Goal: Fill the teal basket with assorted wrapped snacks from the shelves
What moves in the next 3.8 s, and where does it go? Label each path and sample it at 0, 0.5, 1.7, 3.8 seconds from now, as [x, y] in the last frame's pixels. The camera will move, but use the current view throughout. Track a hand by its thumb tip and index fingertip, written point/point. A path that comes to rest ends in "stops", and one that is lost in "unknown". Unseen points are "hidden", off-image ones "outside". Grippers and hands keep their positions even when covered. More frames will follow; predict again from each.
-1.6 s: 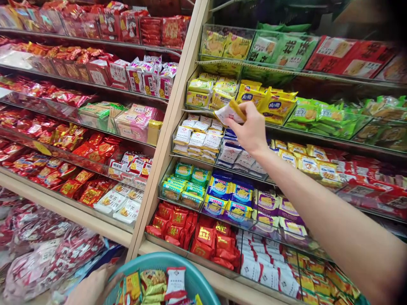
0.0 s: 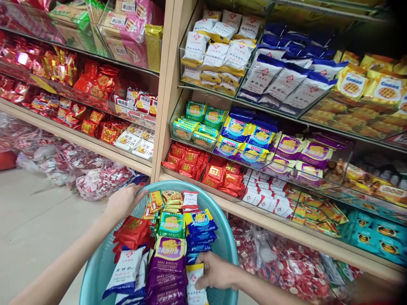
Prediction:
teal plastic basket of snacks: [162, 251] [162, 250] [162, 251] [174, 200]
right hand: [194, 301]/[197, 276] [195, 292]/[198, 284] outside/[190, 282] [219, 149]/[222, 154]

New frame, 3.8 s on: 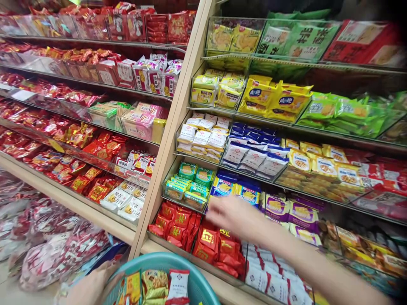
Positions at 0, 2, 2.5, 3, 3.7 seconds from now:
teal plastic basket of snacks: [159, 286] hidden hidden [157, 291] outside
white snack packet with yellow ends: hidden [213, 120] [215, 117] [223, 114] outside
right hand: [211, 217]/[215, 223] [212, 117]/[212, 116] [213, 114]/[211, 114] [225, 110]/[221, 114] outside

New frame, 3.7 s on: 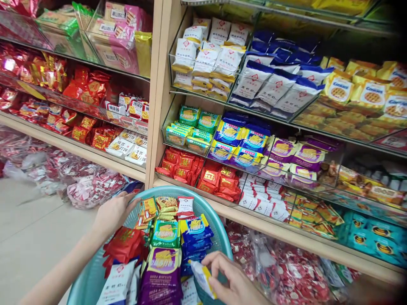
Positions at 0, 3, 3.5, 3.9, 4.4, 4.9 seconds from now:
teal plastic basket of snacks: [156, 256] [83, 110] [45, 45] [23, 4] [27, 69] [6, 65]
white snack packet with yellow ends: hidden hidden hidden hidden [200, 25] [199, 13]
left hand: [139, 197]/[136, 200] [30, 51]/[26, 91] [75, 0]/[56, 31] [120, 44]/[105, 66] [112, 39]/[103, 67] unknown

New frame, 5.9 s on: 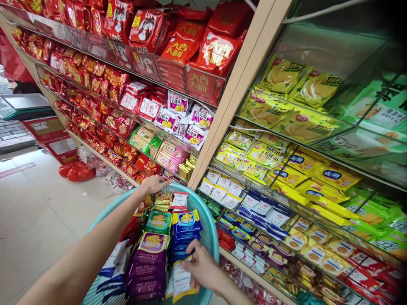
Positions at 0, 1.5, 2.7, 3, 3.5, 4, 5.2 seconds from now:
teal plastic basket of snacks: [151, 250] [152, 240] [150, 244] [151, 248] [151, 247] stops
white snack packet with yellow ends: [183, 280] [179, 268] [179, 268] [179, 268] hidden hidden hidden
white snack packet with yellow ends: hidden hidden [212, 184] [204, 213] [181, 266] [178, 261] [180, 261]
right hand: [181, 262]/[188, 252] [228, 194]/[229, 187] [212, 187]/[214, 185] [205, 215]/[208, 212] [178, 261]/[181, 259] [185, 245]/[191, 240] [234, 202]/[233, 201]

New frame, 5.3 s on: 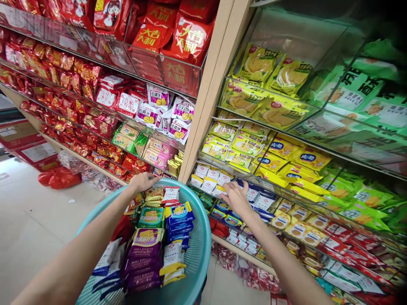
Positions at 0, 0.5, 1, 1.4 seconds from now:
white snack packet with yellow ends: [219, 191] [188, 232] [173, 254] [171, 255]
right hand: [224, 193]/[223, 192] [189, 229]/[190, 226] [169, 252]/[172, 247] [166, 248]/[175, 233]

